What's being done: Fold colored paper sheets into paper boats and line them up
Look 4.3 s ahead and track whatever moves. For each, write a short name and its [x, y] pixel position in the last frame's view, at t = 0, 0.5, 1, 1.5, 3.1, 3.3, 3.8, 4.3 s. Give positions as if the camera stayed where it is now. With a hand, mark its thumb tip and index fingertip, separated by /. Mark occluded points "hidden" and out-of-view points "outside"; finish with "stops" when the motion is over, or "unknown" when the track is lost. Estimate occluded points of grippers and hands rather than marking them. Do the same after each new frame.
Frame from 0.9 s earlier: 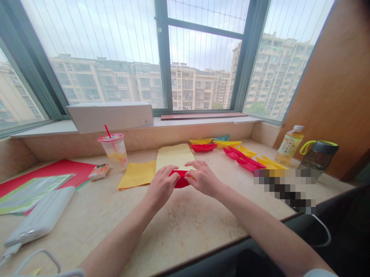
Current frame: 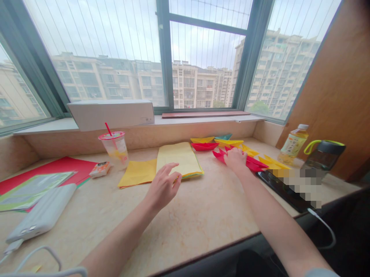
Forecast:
left hand: [179, 178]/[181, 179] [179, 178]/[180, 180] [179, 178]/[180, 181] [156, 171]/[160, 171] [156, 179]/[154, 181] [157, 181]/[152, 182] [154, 177]/[154, 176] [153, 178]/[155, 178]
right hand: [227, 155]/[228, 155] [223, 159]/[225, 159] [220, 156]/[222, 157] [210, 158]/[208, 159] [201, 176]/[196, 173] stops

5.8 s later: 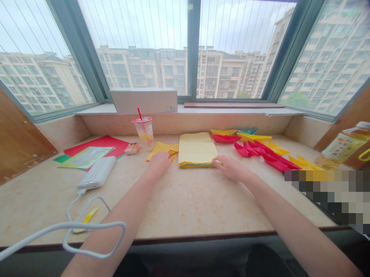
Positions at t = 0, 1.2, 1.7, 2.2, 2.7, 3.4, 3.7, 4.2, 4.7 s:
stack of small yellow sheets: [162, 150] [173, 138] [177, 144] [177, 143] [180, 144] [185, 157] [179, 151] [180, 154] [178, 149]
stack of large colored sheets: [197, 149] [188, 154] [185, 162] [185, 163] [186, 163] [178, 161] stops
yellow paper sheet: hidden hidden hidden hidden hidden [192, 162] [192, 158] [220, 140] [196, 142]
left hand: [173, 159]/[169, 163] [169, 143]/[170, 147] [179, 149]/[178, 152] [176, 147]/[175, 151] [179, 149]/[178, 152] [183, 158]/[189, 158] [182, 157]/[189, 154] [198, 169]/[201, 161] [186, 145]/[189, 143]
right hand: [214, 161]/[213, 165] [206, 168]/[206, 166] [198, 179]/[199, 174] [202, 169]/[200, 157] [199, 173]/[198, 157] [202, 167]/[197, 155] [201, 164]/[195, 160] [228, 143]/[225, 138] [217, 151]/[214, 144]

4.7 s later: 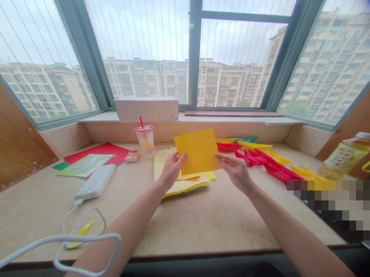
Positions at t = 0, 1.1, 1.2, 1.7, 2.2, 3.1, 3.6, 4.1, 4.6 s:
yellow paper sheet: [197, 152] [204, 168] [203, 170] [203, 177] [206, 175] [209, 177] [209, 185] [210, 192] [211, 193]
left hand: [187, 154]/[190, 152] [194, 160]/[197, 162] [192, 157]/[195, 161] [194, 160]/[198, 167] [198, 167]/[197, 171] [197, 162]/[202, 174] [204, 172]/[207, 184] [210, 178]/[215, 188] [212, 183]/[217, 190]
right hand: [218, 161]/[215, 154] [218, 161]/[214, 157] [218, 164]/[212, 161] [224, 172]/[214, 172] [226, 154]/[219, 151] [218, 159]/[215, 163] [216, 163]/[212, 167] [213, 167]/[209, 170] [214, 167]/[211, 165]

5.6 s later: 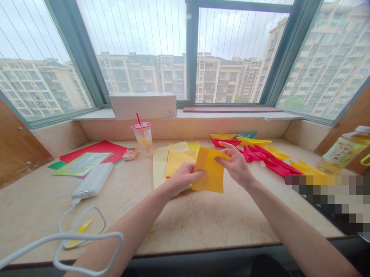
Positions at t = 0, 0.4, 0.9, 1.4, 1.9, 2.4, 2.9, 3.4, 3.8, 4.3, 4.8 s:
yellow paper sheet: [210, 170] [206, 163] [201, 163] [201, 163] [202, 171] [205, 177] [201, 165] [204, 171] [204, 174] [210, 178] [213, 178]
left hand: [208, 174]/[212, 171] [206, 167]/[208, 164] [206, 166]/[206, 167] [205, 167]/[205, 171] [208, 174]/[210, 172] [210, 179]/[212, 180] [206, 166]/[207, 170] [205, 165]/[208, 177] [203, 162]/[204, 171] [203, 164]/[206, 160] [202, 170]/[209, 167]
right hand: [216, 158]/[218, 143] [211, 164]/[207, 156] [210, 167]/[205, 153] [209, 172]/[201, 158] [209, 166]/[208, 148] [210, 162]/[211, 156] [208, 165]/[205, 169] [208, 165]/[205, 166] [208, 165]/[206, 167] [211, 163]/[212, 161] [214, 161]/[209, 160]

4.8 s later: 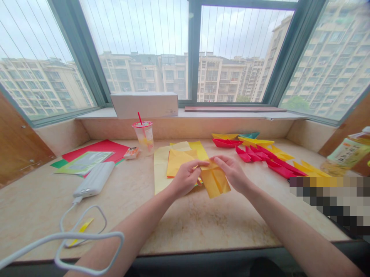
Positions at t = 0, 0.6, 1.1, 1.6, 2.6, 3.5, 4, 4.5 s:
yellow paper sheet: [214, 178] [205, 173] [207, 168] [203, 164] [204, 166] [207, 171] [208, 166] [203, 170]
left hand: [203, 169]/[210, 166] [200, 163]/[198, 151] [210, 171]/[210, 172] [207, 164]/[209, 168] [206, 162]/[203, 165] [207, 168]/[200, 187] [209, 175]/[208, 160] [203, 165]/[201, 172]
right hand: [215, 161]/[210, 159] [206, 178]/[202, 159] [212, 161]/[214, 160] [209, 169]/[201, 165] [210, 166]/[207, 156] [212, 164]/[211, 172] [215, 157]/[213, 167] [212, 161]/[207, 156]

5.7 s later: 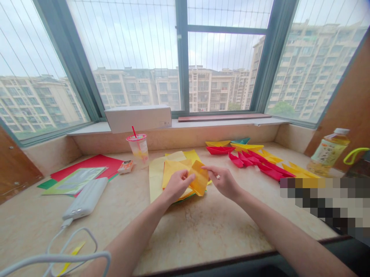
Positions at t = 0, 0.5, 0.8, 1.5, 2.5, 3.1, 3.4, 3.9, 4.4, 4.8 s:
left hand: [197, 176]/[194, 182] [199, 182]/[195, 177] stops
right hand: [208, 172]/[201, 170] [209, 170]/[202, 164] [210, 172]/[202, 169] [206, 180]/[205, 180] [204, 183]/[203, 183] [205, 183]/[199, 182] [205, 179]/[200, 185] [205, 176]/[199, 174] [204, 173]/[201, 173] [202, 175]/[204, 174]

